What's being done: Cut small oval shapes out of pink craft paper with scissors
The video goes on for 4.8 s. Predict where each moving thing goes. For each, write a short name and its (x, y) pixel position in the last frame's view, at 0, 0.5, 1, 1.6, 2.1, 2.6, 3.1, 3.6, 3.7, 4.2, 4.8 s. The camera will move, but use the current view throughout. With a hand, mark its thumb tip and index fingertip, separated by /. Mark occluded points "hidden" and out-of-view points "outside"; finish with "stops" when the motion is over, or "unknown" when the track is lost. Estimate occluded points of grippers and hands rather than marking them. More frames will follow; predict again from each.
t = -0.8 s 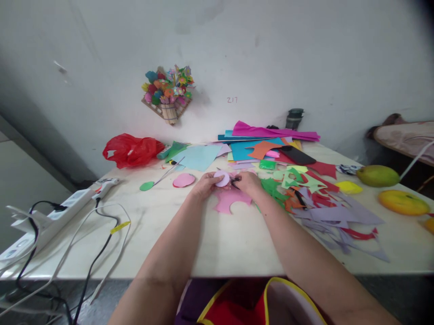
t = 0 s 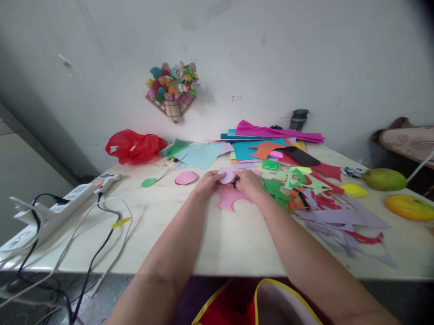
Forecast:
lilac paper oval template: (226, 175) (225, 173) (224, 173) (225, 173) (224, 173) (224, 173) (225, 174) (227, 174) (229, 171) (235, 167) (240, 163)
pink paper oval cutout: hidden hidden hidden hidden hidden hidden hidden (227, 181) (226, 178) (221, 168) (185, 175)
left hand: (226, 174)/(231, 175) (226, 172)/(229, 172) (226, 172)/(228, 172) (225, 172)/(228, 172) (224, 172)/(228, 172) (225, 172)/(228, 172) (225, 172)/(228, 172) (227, 172)/(229, 175) (225, 170)/(229, 174) (222, 168)/(219, 169) (187, 174)/(182, 171)
right hand: (237, 180)/(236, 178) (231, 177)/(230, 179) (230, 177)/(229, 179) (230, 177)/(230, 180) (230, 178)/(228, 179) (231, 179)/(228, 179) (231, 179)/(228, 179) (233, 177)/(228, 171) (233, 175)/(230, 172) (235, 169)/(234, 167) (241, 165)/(242, 164)

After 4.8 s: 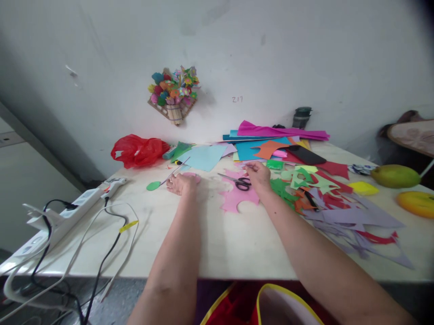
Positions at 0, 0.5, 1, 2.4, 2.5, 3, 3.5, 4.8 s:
black-handled scissors: (237, 181) (237, 181) (239, 183) (255, 159) (254, 157) (258, 149) (268, 151) (245, 161)
pink craft paper sheet: (239, 191) (239, 191) (239, 191) (242, 184) (242, 183) (238, 173) (237, 167) (238, 193)
lilac paper oval template: (243, 163) (241, 163) (227, 171) (224, 171) (223, 171) (224, 172) (221, 167) (233, 175)
left hand: (191, 177)/(186, 174) (218, 171)/(217, 175) (226, 167)/(223, 173) (220, 166)/(217, 169) (220, 166)/(217, 169) (221, 166)/(220, 171) (216, 162)/(215, 165) (234, 167)/(228, 162)
right hand: (245, 166)/(245, 165) (247, 169)/(243, 163) (240, 175)/(238, 168) (256, 167)/(256, 161) (256, 165)/(255, 158) (255, 157)/(257, 150) (257, 154)/(266, 148) (239, 170)/(242, 162)

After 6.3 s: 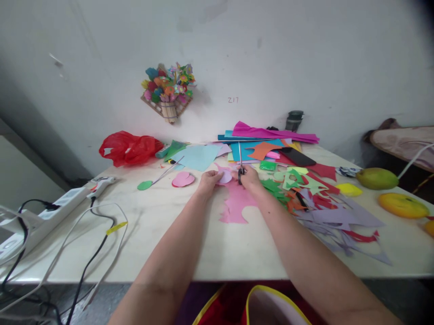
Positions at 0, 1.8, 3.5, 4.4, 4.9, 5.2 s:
black-handled scissors: (241, 167) (239, 169) (228, 171) (241, 168) stops
pink craft paper sheet: (236, 196) (237, 196) (232, 175) (231, 166) (234, 160) (234, 158)
lilac paper oval template: (224, 176) (223, 178) (214, 170) (225, 168) (221, 170) (219, 169)
left hand: (226, 172)/(221, 177) (230, 176)/(225, 177) (215, 168)/(210, 171) (224, 167)/(220, 172) (225, 167)/(222, 172) (226, 168)/(224, 170)
right hand: (232, 173)/(237, 168) (230, 175)/(234, 169) (217, 175)/(220, 174) (229, 171)/(237, 168) (231, 170)/(238, 167) (228, 171)/(234, 165)

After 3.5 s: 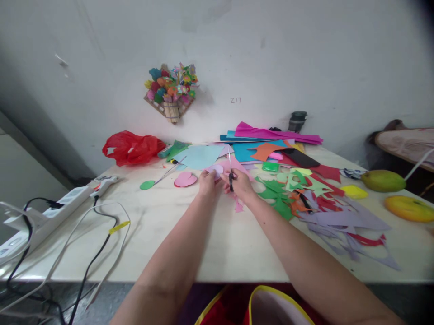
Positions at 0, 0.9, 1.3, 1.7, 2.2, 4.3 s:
black-handled scissors: (231, 172) (244, 169) (246, 168) (243, 167) (228, 178) (231, 182)
pink craft paper sheet: (235, 175) (234, 167) (237, 160) (237, 158) (225, 160) hidden
lilac paper oval template: (217, 171) (227, 169) (224, 171) (222, 170) (208, 170) hidden
left hand: (218, 168)/(212, 172) (227, 167)/(223, 173) (228, 168)/(225, 172) (229, 168)/(227, 171) (215, 167)/(213, 171) unknown
right hand: (219, 175)/(223, 175) (232, 171)/(239, 169) (234, 170)/(241, 168) (231, 171)/(236, 165) (216, 180)/(221, 183) (220, 181)/(225, 187)

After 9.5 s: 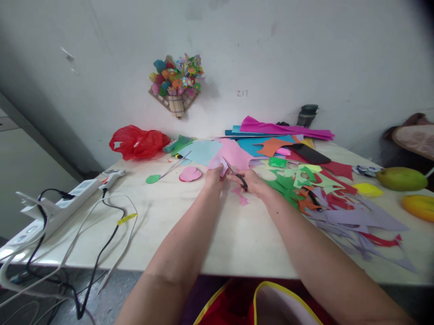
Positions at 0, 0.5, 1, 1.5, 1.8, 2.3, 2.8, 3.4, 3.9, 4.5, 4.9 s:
pink craft paper sheet: (235, 155) (237, 155) (238, 154) (239, 154) (239, 154) (240, 154) (241, 154) (242, 154) stops
left hand: (222, 163)/(218, 162) (224, 164)/(221, 163) (224, 164)/(221, 162) (225, 163)/(222, 161) (226, 164)/(224, 163) (227, 164)/(224, 164) (227, 164)/(224, 163) (227, 164)/(225, 163) stops

